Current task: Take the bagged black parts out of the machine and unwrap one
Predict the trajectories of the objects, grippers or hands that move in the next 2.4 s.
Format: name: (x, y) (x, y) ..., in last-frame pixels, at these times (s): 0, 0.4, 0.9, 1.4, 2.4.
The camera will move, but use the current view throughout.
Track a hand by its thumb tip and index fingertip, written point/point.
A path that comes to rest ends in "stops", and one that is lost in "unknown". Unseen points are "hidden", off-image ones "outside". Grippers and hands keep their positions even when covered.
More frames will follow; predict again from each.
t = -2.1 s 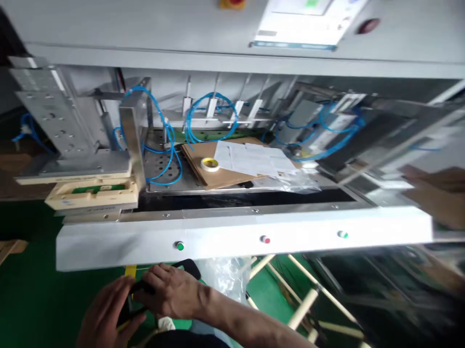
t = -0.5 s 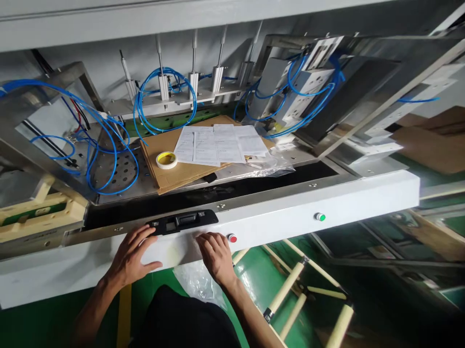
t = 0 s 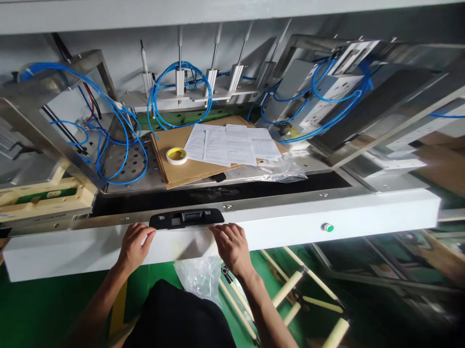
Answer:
left hand: (153, 231)/(155, 232) (154, 221)/(153, 217) (150, 219)/(145, 212) (175, 232)/(177, 215) (175, 233)/(178, 215)
right hand: (215, 231)/(206, 222) (214, 215)/(205, 208) (212, 215)/(204, 204) (218, 218)/(207, 208) (186, 211)/(187, 211)

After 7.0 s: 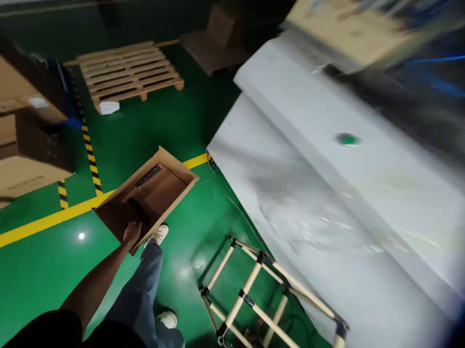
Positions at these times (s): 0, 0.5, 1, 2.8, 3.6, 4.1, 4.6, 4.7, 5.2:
black plastic trim panel: (139, 212) (142, 202) (144, 194) outside hidden hidden outside outside outside
clear plastic bag: hidden hidden (143, 185) outside outside outside outside outside outside

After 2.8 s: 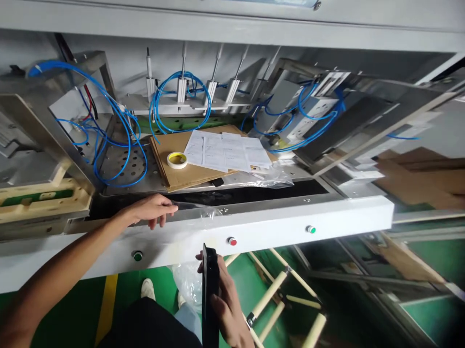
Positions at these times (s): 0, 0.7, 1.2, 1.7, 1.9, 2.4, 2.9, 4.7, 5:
black plastic trim panel: (210, 295) hidden hidden (212, 280) (196, 276) (198, 269) (194, 241) hidden (45, 185)
clear plastic bag: (201, 211) (189, 219) (208, 216) (194, 207) (196, 205) (200, 203) stops
left hand: (178, 208)/(169, 216) (181, 213)/(174, 220) (188, 213)/(181, 220) (178, 204)/(174, 198) (179, 205)/(177, 196) (172, 219)/(171, 207) (179, 275)/(178, 238) (73, 265)/(75, 250) (15, 206)/(10, 194)

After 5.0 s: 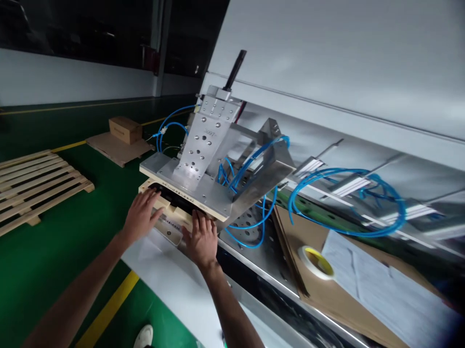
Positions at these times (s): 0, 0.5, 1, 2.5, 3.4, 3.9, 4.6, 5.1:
black plastic trim panel: (178, 202) (167, 205) (167, 205) hidden hidden hidden hidden hidden
clear plastic bag: outside outside outside outside outside outside (296, 342) outside
left hand: (161, 210)/(161, 197) (162, 282)/(163, 270) outside outside outside/(279, 331) outside/(281, 335) outside/(279, 333) (262, 328)/(254, 306)
right hand: (184, 225)/(192, 210) (185, 344)/(185, 323) outside outside outside outside outside outside

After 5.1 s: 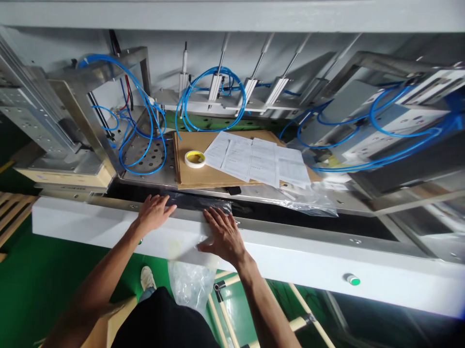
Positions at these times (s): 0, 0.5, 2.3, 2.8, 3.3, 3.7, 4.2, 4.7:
left hand: (172, 207)/(171, 200) (164, 198)/(162, 198) outside outside outside outside outside outside

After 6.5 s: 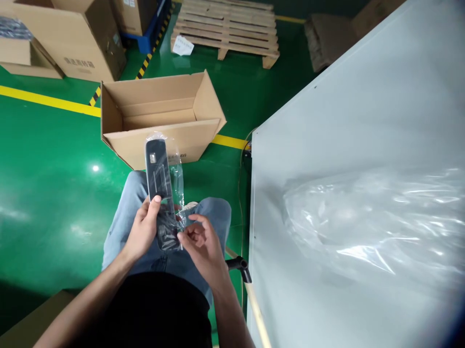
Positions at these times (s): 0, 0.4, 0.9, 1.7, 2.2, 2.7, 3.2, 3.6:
black panel in clear bag: (163, 195) (165, 203) (163, 202) (177, 211) (166, 195) (164, 199) (169, 190) (181, 236)
left hand: (160, 194)/(167, 198) (160, 194)/(169, 203) (156, 190)/(165, 200) (181, 204)/(179, 195) (167, 192)/(162, 182) (166, 189)/(171, 198) (171, 202)/(156, 183) (176, 225)/(176, 213)
right hand: (180, 229)/(187, 217) (190, 236)/(195, 227) (193, 235)/(198, 217) (201, 218)/(191, 213) (186, 221)/(179, 221) (184, 218)/(172, 224) (195, 217)/(207, 198) unknown

